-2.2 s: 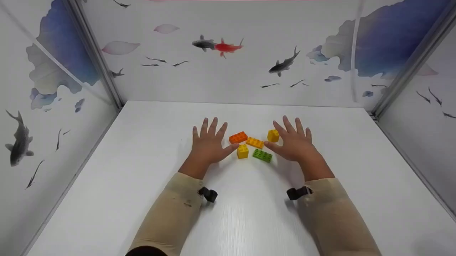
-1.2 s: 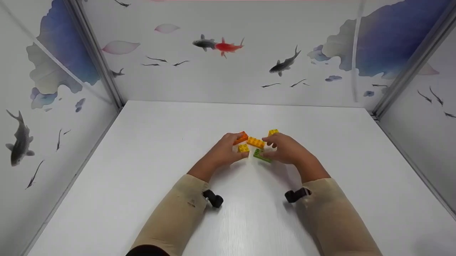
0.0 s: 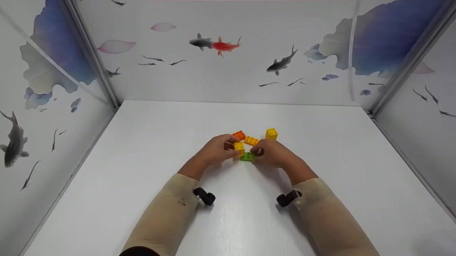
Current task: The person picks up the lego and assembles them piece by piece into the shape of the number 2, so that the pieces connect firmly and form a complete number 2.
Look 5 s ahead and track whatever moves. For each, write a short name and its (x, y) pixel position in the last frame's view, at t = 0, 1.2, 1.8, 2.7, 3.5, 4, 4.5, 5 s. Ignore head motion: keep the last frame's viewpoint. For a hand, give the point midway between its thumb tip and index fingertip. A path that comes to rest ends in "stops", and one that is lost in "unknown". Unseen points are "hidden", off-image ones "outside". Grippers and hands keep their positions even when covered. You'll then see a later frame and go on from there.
right hand: (255, 158) (247, 159) (247, 160) (247, 160) (248, 142) (242, 135) (239, 138) (240, 134)

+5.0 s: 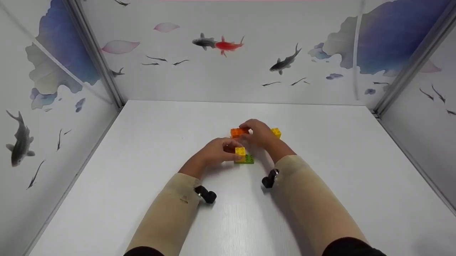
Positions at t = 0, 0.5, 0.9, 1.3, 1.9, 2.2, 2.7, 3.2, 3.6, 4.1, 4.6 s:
orange long lego brick: (239, 132) (246, 133) (249, 138) (250, 142) (246, 147) stops
right hand: (243, 133) (249, 134) (252, 139) (252, 143) (249, 148) (248, 150) (247, 151) (247, 150) (248, 151) (251, 146) (269, 135)

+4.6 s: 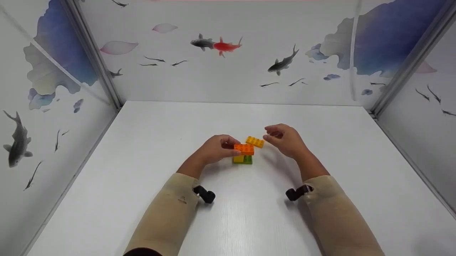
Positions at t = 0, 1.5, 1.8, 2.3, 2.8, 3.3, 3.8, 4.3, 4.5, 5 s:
yellow square lego brick: hidden (272, 134) (272, 134) (274, 131) (271, 127) (260, 129) (252, 137) (250, 141) stops
right hand: (267, 135) (277, 135) (277, 135) (279, 131) (275, 127) (265, 129) (257, 136) (255, 139) stops

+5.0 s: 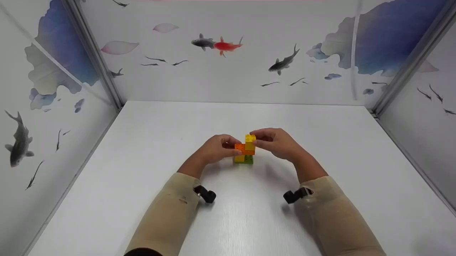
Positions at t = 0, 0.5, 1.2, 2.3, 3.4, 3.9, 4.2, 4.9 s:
yellow-orange flat lego plate: (257, 141) (257, 141) (257, 141) (257, 141) (258, 128) (251, 130) (247, 135) (246, 137)
right hand: (254, 140) (254, 141) (255, 143) (261, 140) (263, 131) (257, 133) (252, 138) (251, 140)

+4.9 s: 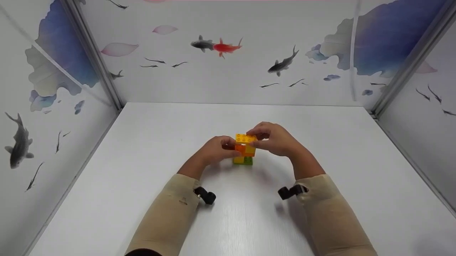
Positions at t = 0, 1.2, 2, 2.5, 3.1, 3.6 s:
yellow square lego brick: (250, 149) (250, 149) (250, 149) (250, 149) (250, 143) (250, 137)
yellow-orange flat lego plate: (246, 138) (246, 139) (246, 140) (246, 140) (246, 134) (246, 128)
right hand: (251, 141) (251, 142) (262, 139) (257, 147) (255, 146) (256, 141)

